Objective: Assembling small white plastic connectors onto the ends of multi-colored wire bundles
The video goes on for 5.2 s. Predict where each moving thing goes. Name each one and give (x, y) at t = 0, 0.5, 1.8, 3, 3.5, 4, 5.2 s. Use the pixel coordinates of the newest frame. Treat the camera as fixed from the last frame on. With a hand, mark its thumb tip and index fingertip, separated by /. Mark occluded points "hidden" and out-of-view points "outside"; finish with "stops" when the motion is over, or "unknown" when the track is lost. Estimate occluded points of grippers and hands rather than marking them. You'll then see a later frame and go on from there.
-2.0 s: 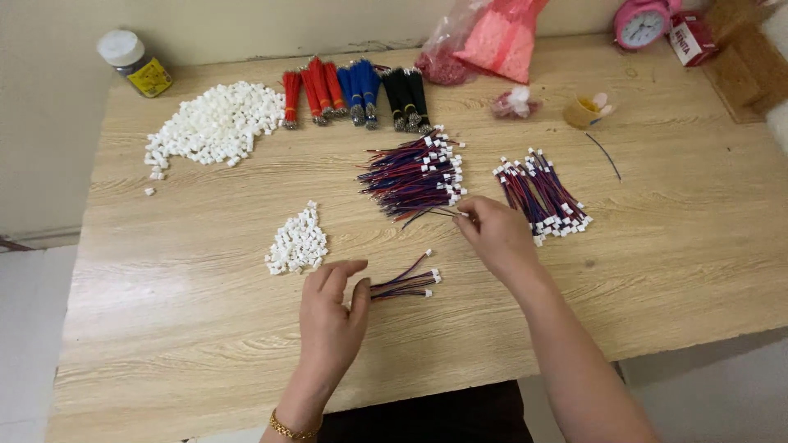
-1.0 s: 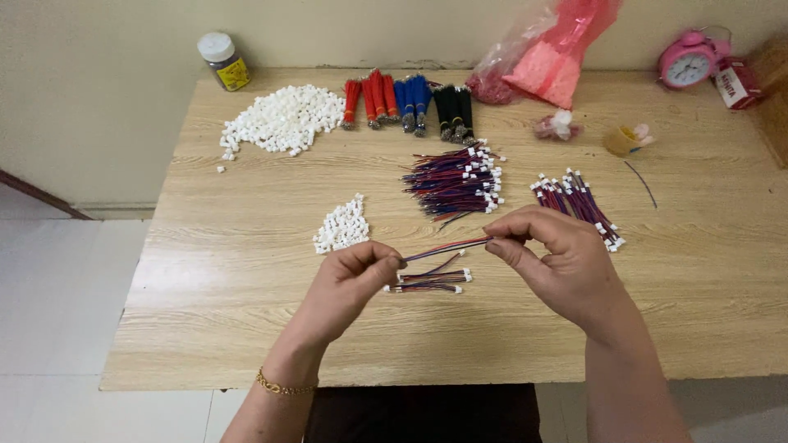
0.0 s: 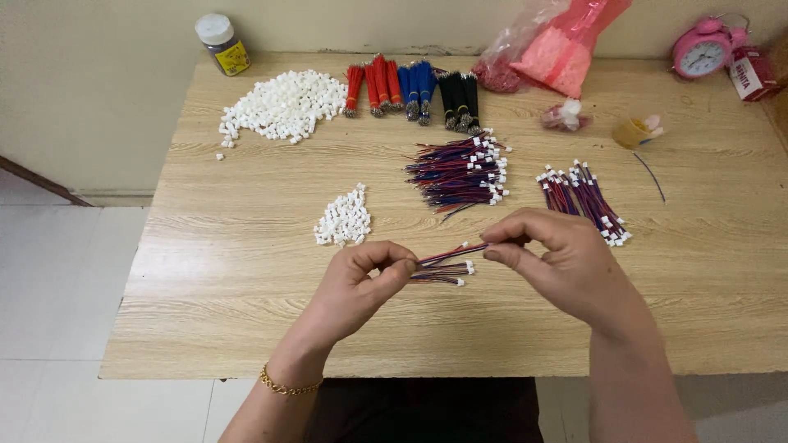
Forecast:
red, blue and black wire bundle: (451, 253) (434, 259) (427, 248) (422, 251) (414, 259) (410, 262) (424, 260)
left hand: (412, 263)/(419, 264) (421, 266)/(429, 266) (417, 241)/(416, 244) (406, 247)/(411, 244) (400, 256)/(406, 257) (361, 249)/(355, 240) (406, 263)/(400, 246)
right hand: (492, 245)/(483, 238) (439, 256)/(435, 249) (434, 250)/(433, 254) (431, 249)/(423, 246) (419, 261)/(419, 263) (413, 265)/(414, 270) (436, 263)/(435, 267)

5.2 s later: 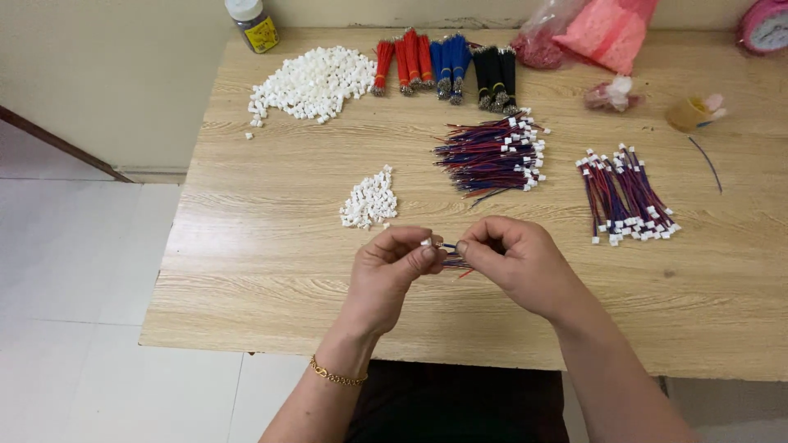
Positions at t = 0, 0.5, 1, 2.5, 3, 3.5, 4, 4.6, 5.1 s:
left hand: (433, 249)/(427, 232) (439, 265)/(434, 246) (438, 265)/(434, 247) (427, 252)/(434, 238) (420, 244)/(427, 231) (427, 252)/(433, 239) stops
right hand: (464, 250)/(463, 255) (466, 264)/(467, 269) (464, 262)/(466, 268) (449, 254)/(445, 248) (445, 268)/(446, 273) (451, 251)/(460, 256) (452, 250)/(457, 253) (448, 243)/(458, 252) (452, 248)/(451, 242)

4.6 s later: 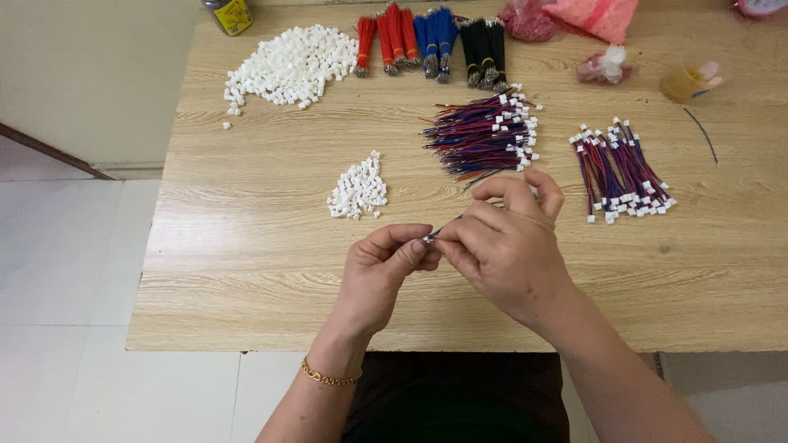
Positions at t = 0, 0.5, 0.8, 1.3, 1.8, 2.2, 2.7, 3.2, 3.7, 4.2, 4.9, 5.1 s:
red, blue and black wire bundle: (443, 229) (432, 227) (450, 235) (458, 236) (458, 236) (458, 236) (458, 236) hidden hidden hidden hidden hidden
red, blue and black wire bundle: hidden hidden hidden (487, 165) (480, 153) (456, 210) (471, 217) (445, 239) (443, 224) (439, 228) (442, 240) (445, 245)
left hand: (420, 242)/(425, 228) (417, 239)/(421, 228) (407, 243)/(414, 233) (414, 239)/(420, 226) (463, 196)/(457, 147) (472, 208)/(480, 204) (430, 232)/(436, 232) (427, 243)/(432, 243) (427, 242)/(424, 224) (436, 233)/(434, 227) (422, 233)/(432, 236) (433, 239)/(436, 241)
right hand: (440, 232)/(451, 241) (445, 235)/(444, 229) (528, 173)/(529, 165) (512, 168)/(520, 163) (504, 170)/(509, 162) (486, 218)/(484, 189) (518, 209)/(517, 201) (448, 239)/(448, 230) (454, 230)/(451, 239) (447, 230)/(443, 239) (455, 246)/(458, 258) (455, 252)/(458, 261)

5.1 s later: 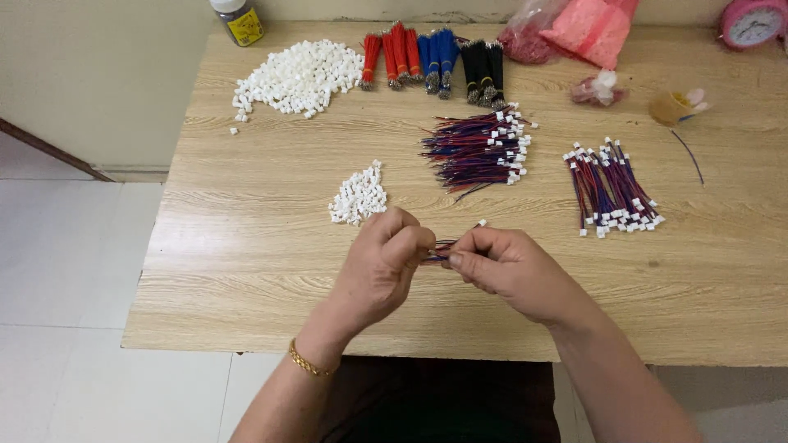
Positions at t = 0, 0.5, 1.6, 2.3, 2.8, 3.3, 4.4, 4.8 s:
red, blue and black wire bundle: (443, 250) (441, 243) (435, 240) (435, 242) (427, 245) stops
left hand: (432, 243)/(435, 245) (428, 244)/(434, 239) (427, 241)/(436, 247) (415, 237)/(424, 231) (405, 237)/(418, 240) (407, 238)/(416, 241) (410, 240)/(421, 244) (414, 243)/(420, 246)
right hand: (452, 257)/(455, 266) (447, 244)/(446, 253) (442, 244)/(441, 248) (445, 245)/(445, 260) (435, 247)/(432, 256) (442, 244)/(437, 231) (435, 245)/(434, 254) (433, 250)/(436, 254)

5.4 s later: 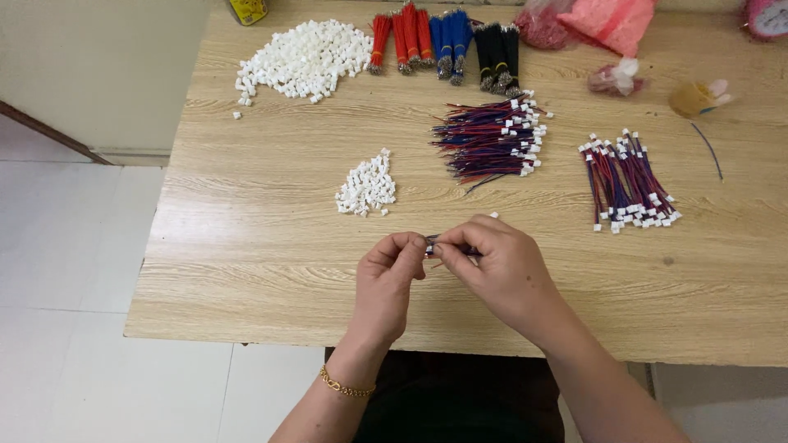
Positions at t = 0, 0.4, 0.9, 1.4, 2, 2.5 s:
red, blue and black wire bundle: (435, 241) (439, 251) (445, 225) (458, 224) (462, 233) (460, 236)
small white plastic connector: hidden hidden hidden (426, 206) (443, 229) (442, 232)
left hand: (422, 239)/(427, 242) (406, 241)/(412, 246) (385, 213)/(382, 213) (419, 201)/(433, 192) (431, 225)/(451, 220) (431, 229)/(448, 224)
right hand: (442, 246)/(441, 248) (445, 260)/(444, 260) (449, 229)/(448, 232) (464, 228)/(464, 231) (468, 237)/(472, 241) (466, 238)/(469, 243)

